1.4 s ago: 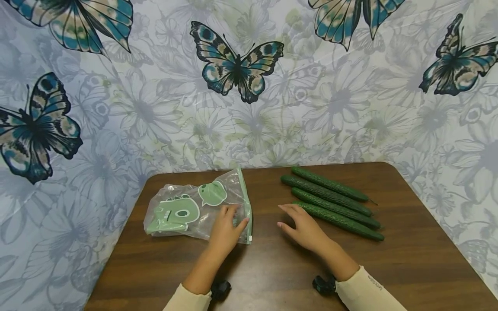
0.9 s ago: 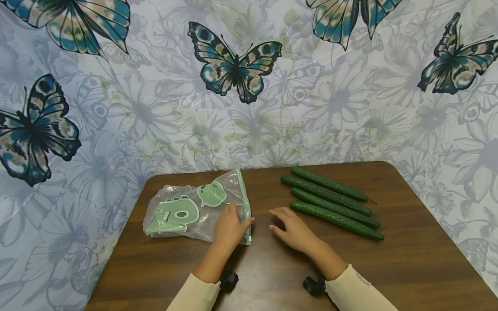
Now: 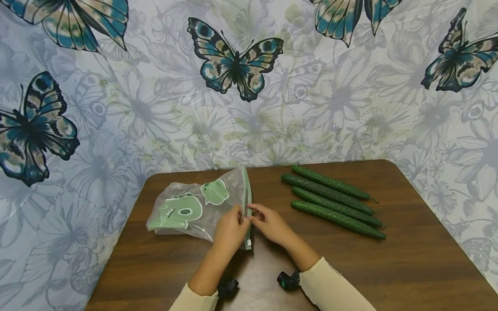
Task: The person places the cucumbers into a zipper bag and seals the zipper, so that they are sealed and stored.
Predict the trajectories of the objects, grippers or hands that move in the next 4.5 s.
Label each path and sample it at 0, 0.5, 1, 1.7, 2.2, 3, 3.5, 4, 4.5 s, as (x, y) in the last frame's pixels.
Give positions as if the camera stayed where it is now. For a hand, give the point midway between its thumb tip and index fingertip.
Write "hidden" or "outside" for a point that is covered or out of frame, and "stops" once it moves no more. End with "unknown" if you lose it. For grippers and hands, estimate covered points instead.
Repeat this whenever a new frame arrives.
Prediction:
left hand: (238, 219) (223, 206) stops
right hand: (241, 211) (243, 214) (243, 211) (263, 206) (283, 202) (318, 203) (334, 207) (343, 217) (342, 223)

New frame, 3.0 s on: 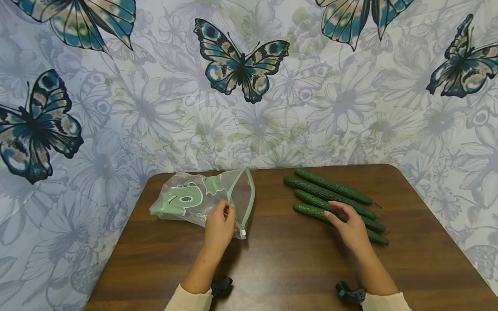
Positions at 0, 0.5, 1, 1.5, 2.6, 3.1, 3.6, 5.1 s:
clear zipper bag with green cartoon print: (205, 200) (205, 199) (205, 199) (205, 199) (205, 200) (205, 200) (206, 201) (210, 210)
long green cucumber: (339, 221) (339, 221) (341, 223) (340, 224) (330, 226) (312, 224) (297, 220) (258, 222)
left hand: (227, 208) (227, 208) (228, 209) (228, 209) (230, 209) (230, 210) (230, 211) (242, 218)
right hand: (321, 207) (337, 211) (346, 221) (344, 227) (335, 229) (319, 227) (303, 223) (273, 223)

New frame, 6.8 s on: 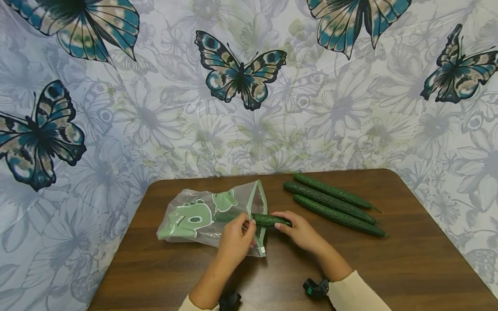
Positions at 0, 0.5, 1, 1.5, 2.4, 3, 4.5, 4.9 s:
long green cucumber: (252, 219) (241, 216) (233, 219) (230, 220) stops
right hand: (267, 219) (256, 216) (252, 218) (251, 222) (250, 221) (259, 209) (320, 206) (335, 206)

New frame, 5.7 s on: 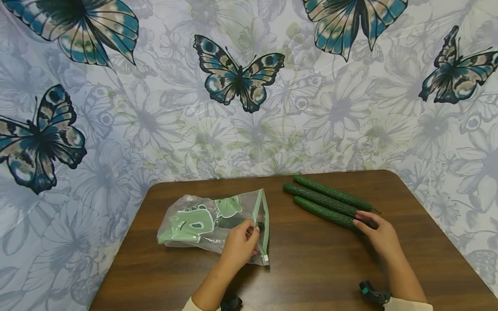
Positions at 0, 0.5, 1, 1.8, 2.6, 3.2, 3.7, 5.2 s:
long green cucumber: (338, 219) (339, 219) (340, 219) (336, 219) (321, 221) (305, 230) (295, 234) (262, 234)
right hand: (349, 215) (351, 221) (352, 225) (349, 225) (336, 224) (322, 232) (312, 234) (277, 232)

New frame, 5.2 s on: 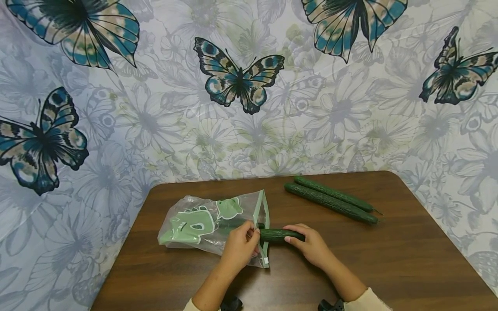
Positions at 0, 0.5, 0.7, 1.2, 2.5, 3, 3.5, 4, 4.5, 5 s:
long green cucumber: (262, 235) (248, 234) (242, 234) (243, 235) (230, 234) (227, 235) stops
right hand: (277, 233) (265, 231) (258, 232) (263, 236) (251, 232) (252, 236) (252, 237) (254, 227) (263, 219) (280, 213)

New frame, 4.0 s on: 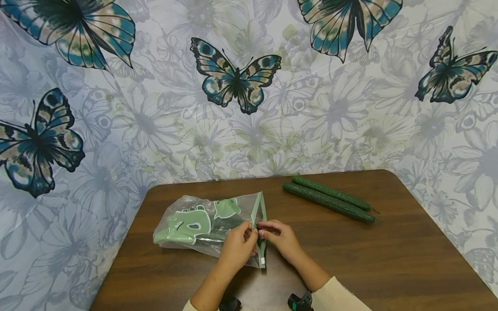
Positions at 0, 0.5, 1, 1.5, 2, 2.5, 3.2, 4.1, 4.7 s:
long green cucumber: (328, 201) (328, 201) (328, 201) (328, 201) (328, 201) (328, 201) (327, 203) (325, 204) (321, 212)
right hand: (253, 228) (262, 220) (279, 213) (301, 204) (320, 201) (337, 199) (342, 208) (340, 214) (337, 218)

